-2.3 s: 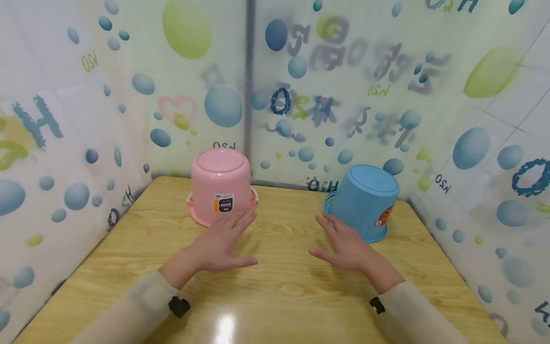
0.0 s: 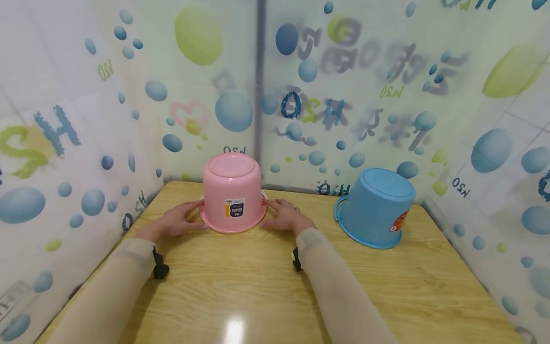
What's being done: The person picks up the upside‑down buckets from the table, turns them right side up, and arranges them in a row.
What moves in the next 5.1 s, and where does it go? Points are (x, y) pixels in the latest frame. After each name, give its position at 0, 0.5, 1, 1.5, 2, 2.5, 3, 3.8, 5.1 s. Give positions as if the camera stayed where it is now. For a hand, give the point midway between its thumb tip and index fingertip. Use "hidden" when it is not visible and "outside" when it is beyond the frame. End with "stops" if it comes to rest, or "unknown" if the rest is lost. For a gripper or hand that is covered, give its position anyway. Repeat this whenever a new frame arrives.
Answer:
pink plastic bucket with white handle: (233, 193) (233, 193) (233, 194) (234, 194) (234, 188) (233, 180) (231, 168) (231, 184) (236, 183)
left hand: (202, 212) (203, 213) (204, 214) (205, 212) (204, 210) (199, 201) (197, 193) (195, 175) (193, 180)
right hand: (257, 211) (256, 213) (256, 213) (255, 212) (256, 209) (255, 200) (257, 189) (264, 179) (271, 177)

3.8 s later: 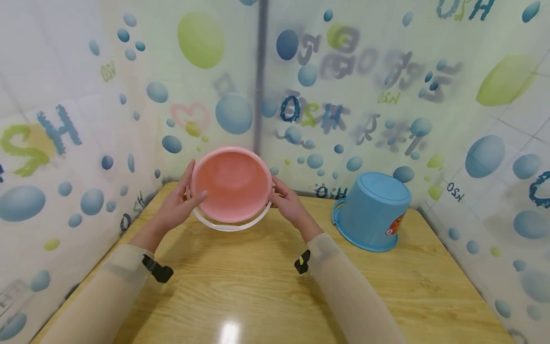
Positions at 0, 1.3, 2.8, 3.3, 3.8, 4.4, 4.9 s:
left hand: (195, 176) (193, 180) (197, 168) (187, 165) (189, 175) (238, 225) (279, 249)
right hand: (263, 181) (270, 179) (267, 170) (272, 172) (276, 192) (294, 237) (340, 251)

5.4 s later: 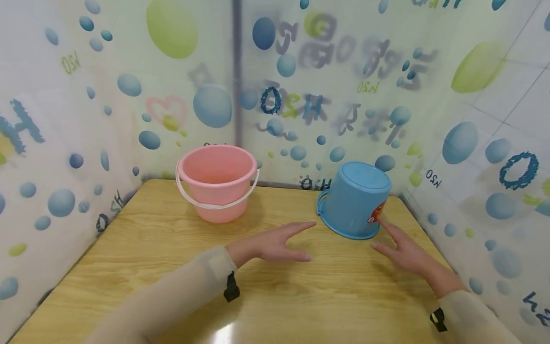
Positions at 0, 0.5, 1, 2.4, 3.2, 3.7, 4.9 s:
blue plastic bucket: (356, 200) (356, 200) (351, 200) (344, 199) (343, 200) (345, 200) (348, 184)
left hand: (309, 239) (327, 224) (325, 217) (310, 211) (311, 215) (312, 214) (319, 181)
right hand: (369, 230) (376, 225) (366, 223) (360, 226) (358, 228) (357, 227) (371, 199)

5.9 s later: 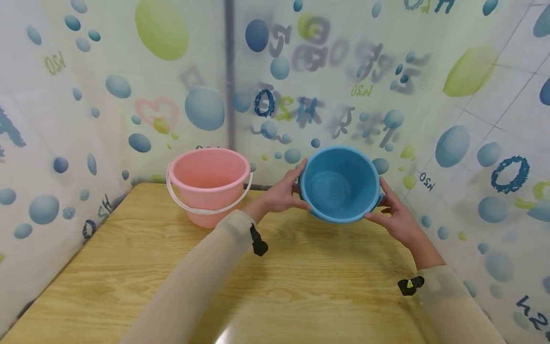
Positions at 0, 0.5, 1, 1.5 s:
blue plastic bucket: (339, 184) (337, 198) stops
right hand: (368, 194) (368, 189) (369, 184) (371, 182)

